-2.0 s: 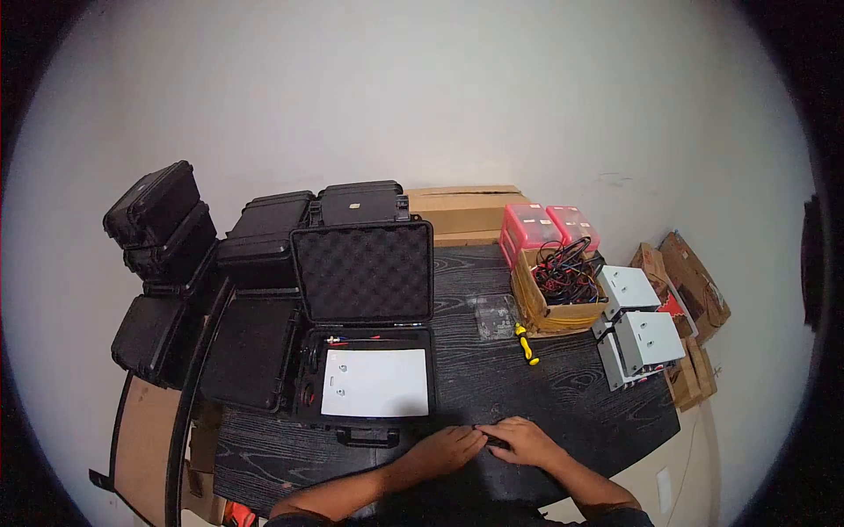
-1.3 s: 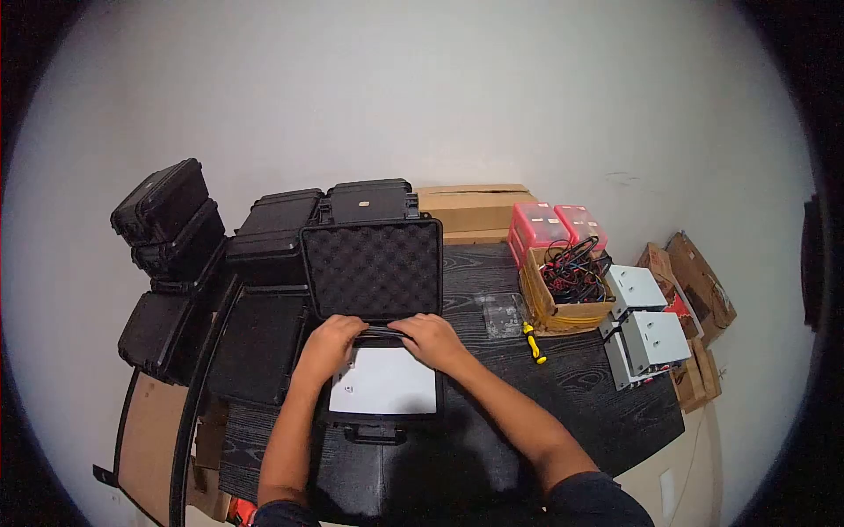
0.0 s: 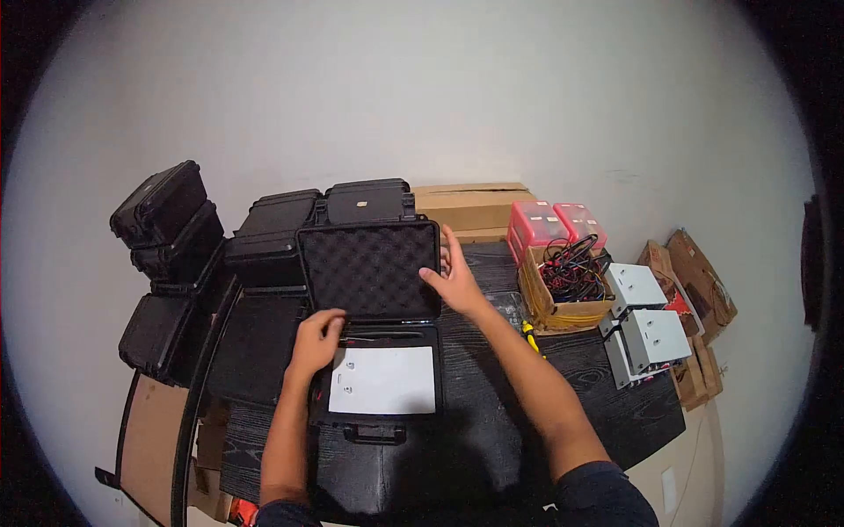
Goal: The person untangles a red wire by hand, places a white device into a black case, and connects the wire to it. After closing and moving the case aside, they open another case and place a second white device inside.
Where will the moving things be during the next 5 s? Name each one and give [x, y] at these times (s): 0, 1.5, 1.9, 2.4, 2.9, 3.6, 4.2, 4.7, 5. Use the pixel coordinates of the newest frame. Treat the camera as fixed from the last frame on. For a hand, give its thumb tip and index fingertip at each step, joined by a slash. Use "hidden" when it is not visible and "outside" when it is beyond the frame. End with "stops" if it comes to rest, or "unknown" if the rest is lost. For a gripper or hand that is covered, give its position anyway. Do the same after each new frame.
black hard case: [374, 343] [375, 371] [380, 371] [381, 373] [400, 379] [402, 378] [392, 376] [293, 332] [280, 325]
left hand: [338, 319]/[342, 313] [341, 406]/[322, 383] [344, 415]/[329, 394] [356, 427]/[329, 396] [399, 463]/[391, 439] [320, 381]/[320, 363] [322, 406]/[309, 382] [224, 373]/[222, 356] [212, 358]/[212, 351]
right hand: [419, 271]/[441, 229] [418, 449]/[399, 410] [426, 440]/[418, 402] [428, 435]/[421, 404] [474, 396]/[469, 366] [445, 423]/[485, 375] [422, 453]/[467, 385] [346, 413]/[361, 317] [324, 395]/[337, 306]

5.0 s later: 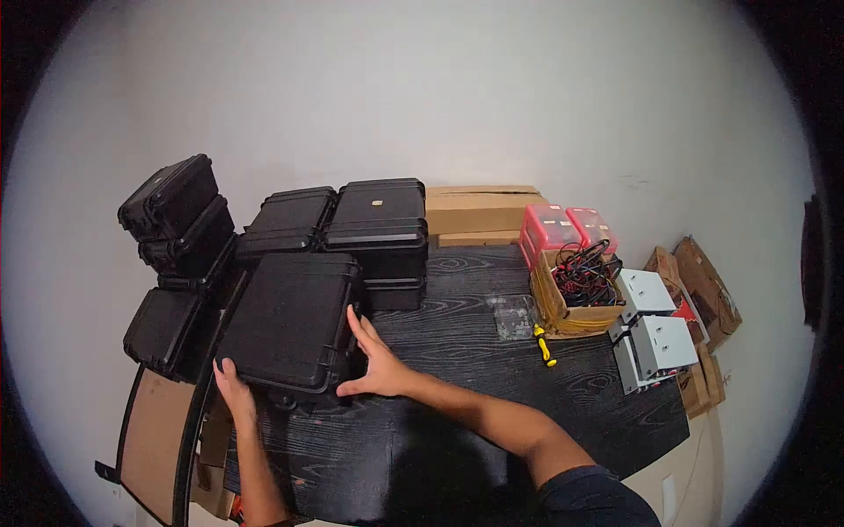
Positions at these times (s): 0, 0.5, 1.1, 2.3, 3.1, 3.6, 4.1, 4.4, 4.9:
black hard case: [290, 323] [262, 320] [250, 324] stops
black hard case: [162, 331] [162, 331] [162, 331] [162, 332] [151, 368] [142, 380] [111, 392] [166, 449] [374, 474]
left hand: [222, 356]/[221, 348] [199, 362]/[208, 350] [189, 373]/[185, 362] [159, 393]/[146, 372] [151, 430]/[145, 419] [132, 420]/[132, 417] [109, 450]/[101, 436] [141, 488]/[118, 469] [363, 512]/[332, 484]
right hand: [337, 395]/[352, 305] [299, 385]/[316, 303] [308, 387]/[307, 327] [513, 421]/[510, 398] [512, 422]/[509, 406] [512, 422]/[509, 406] [512, 422]/[509, 406] [513, 422]/[510, 406] [494, 444]/[486, 426]

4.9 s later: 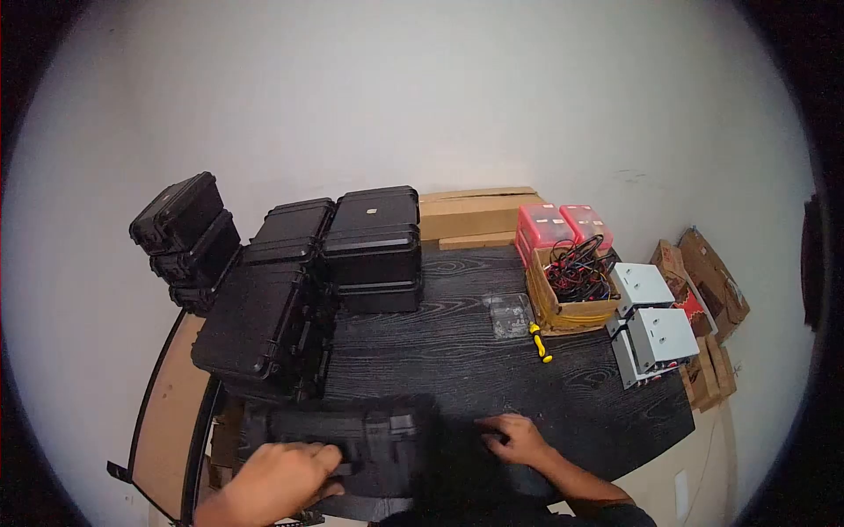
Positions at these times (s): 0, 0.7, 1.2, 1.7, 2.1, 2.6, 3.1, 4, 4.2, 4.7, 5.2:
black hard case: [343, 445] [387, 370] [392, 363] [392, 371] [393, 372] [392, 372] [392, 370] [388, 356] [389, 345] [390, 336] [390, 345]
left hand: [349, 494]/[321, 467] [394, 416]/[391, 416] [407, 420]/[404, 417] [427, 447]/[412, 440] [418, 442]/[411, 440] [406, 447]/[407, 441] [379, 430]/[365, 408] [310, 325]/[299, 308] [311, 292]/[289, 272] [352, 308]/[308, 284] [359, 329]/[324, 298]
right hand: [487, 439]/[479, 420] [460, 427]/[470, 369] [450, 410]/[472, 353] [450, 429]/[423, 393] [446, 419]/[416, 392] [417, 419]/[397, 398] [416, 419]/[398, 398] [450, 354]/[458, 303] [447, 312]/[454, 278] [449, 297]/[450, 283] [446, 304]/[447, 289]

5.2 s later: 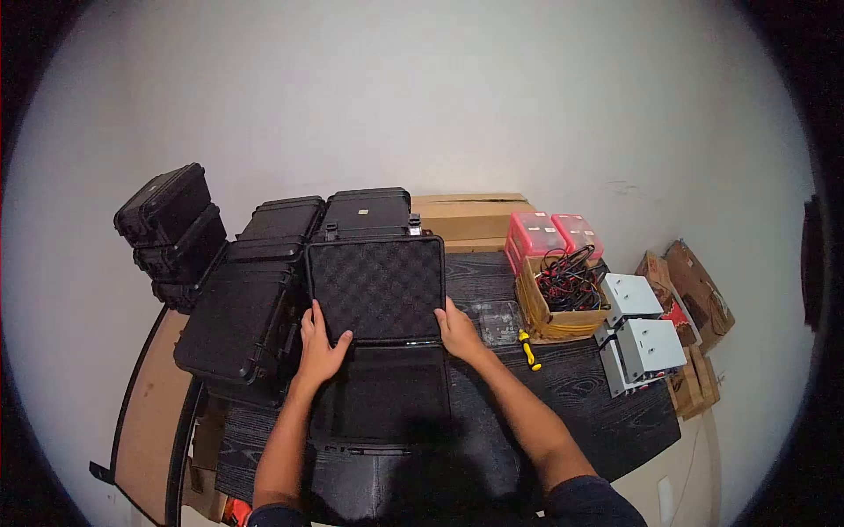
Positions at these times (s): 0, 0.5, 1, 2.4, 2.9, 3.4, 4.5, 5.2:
white box-shaped device: [650, 347] [650, 347] [650, 347] [656, 343] [505, 365] [403, 384] [399, 368] [387, 395]
left hand: [348, 333]/[312, 300] [358, 398]/[343, 358] [358, 397]/[343, 365] [358, 396]/[343, 364] [398, 416]/[387, 375] [342, 394]/[363, 382] [333, 404]/[335, 387] [329, 403]/[331, 389]
right hand: [437, 310]/[438, 294] [539, 355]/[535, 345] [675, 371]/[658, 379] [670, 368]/[660, 368] [520, 401]/[518, 384] [441, 467]/[421, 445] [426, 405]/[393, 327] [407, 425]/[371, 368]

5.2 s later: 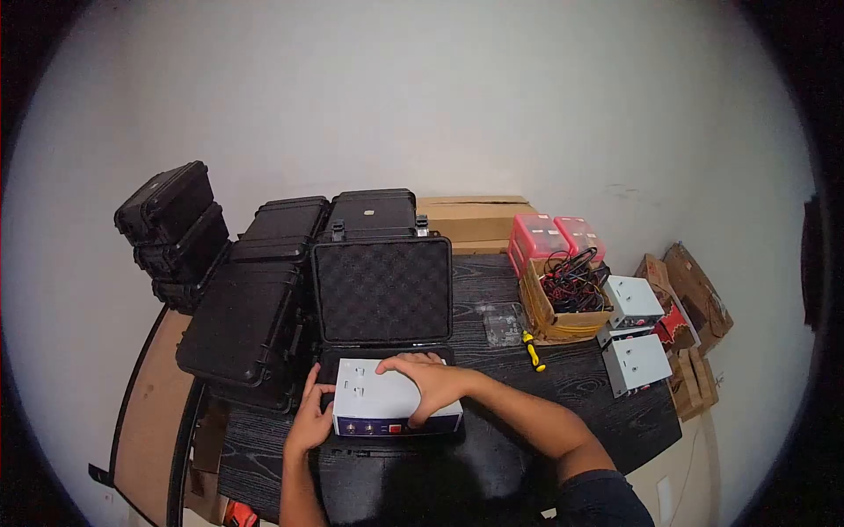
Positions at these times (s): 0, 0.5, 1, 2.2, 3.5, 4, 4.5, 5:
red wire with clips: hidden hidden hidden hidden hidden [555, 269] [531, 328] [530, 336]
left hand: [336, 405]/[338, 390] [336, 406]/[337, 390] [344, 409]/[340, 390] [380, 449]/[362, 402] [443, 441]/[444, 415] [463, 456]/[465, 440] [514, 430]/[506, 388] [506, 420]/[507, 408]
right hand: [415, 426]/[379, 370] [414, 438]/[378, 383] [413, 438]/[380, 392] [533, 291]/[535, 273] [547, 284]/[557, 284] [579, 263]/[578, 255] [524, 357]/[523, 351] [530, 335]/[532, 335]

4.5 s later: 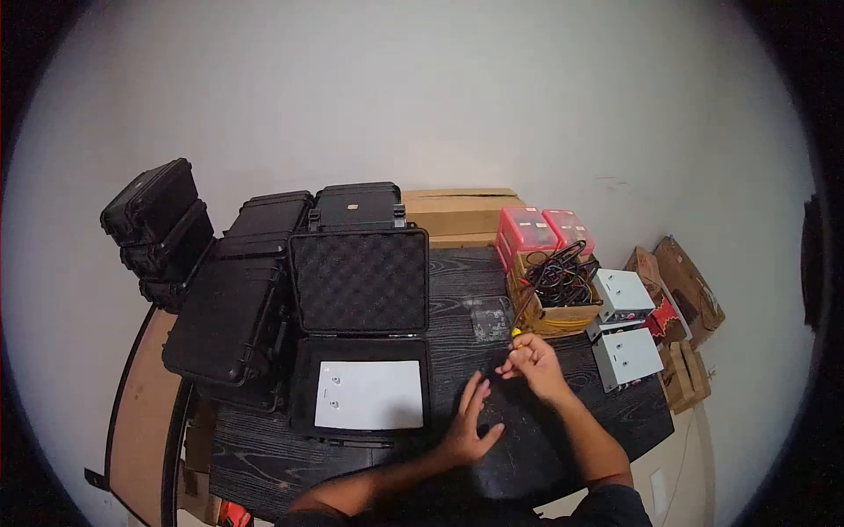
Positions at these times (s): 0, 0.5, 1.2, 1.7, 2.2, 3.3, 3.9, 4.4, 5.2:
red wire with clips: [518, 323] [518, 331] [515, 333] [533, 282] [530, 316] [515, 383] [517, 390] [507, 408] [507, 399]
left hand: [503, 427]/[493, 384] [495, 415]/[495, 404] [496, 412]/[497, 401] unknown
right hand: [511, 353]/[511, 346] [518, 329]/[520, 330] [522, 279]/[540, 279] [551, 242]/[552, 238] [551, 274]/[544, 277] [551, 264]/[548, 267] [561, 276]/[554, 268] [486, 380]/[481, 377] [559, 264]/[560, 264]

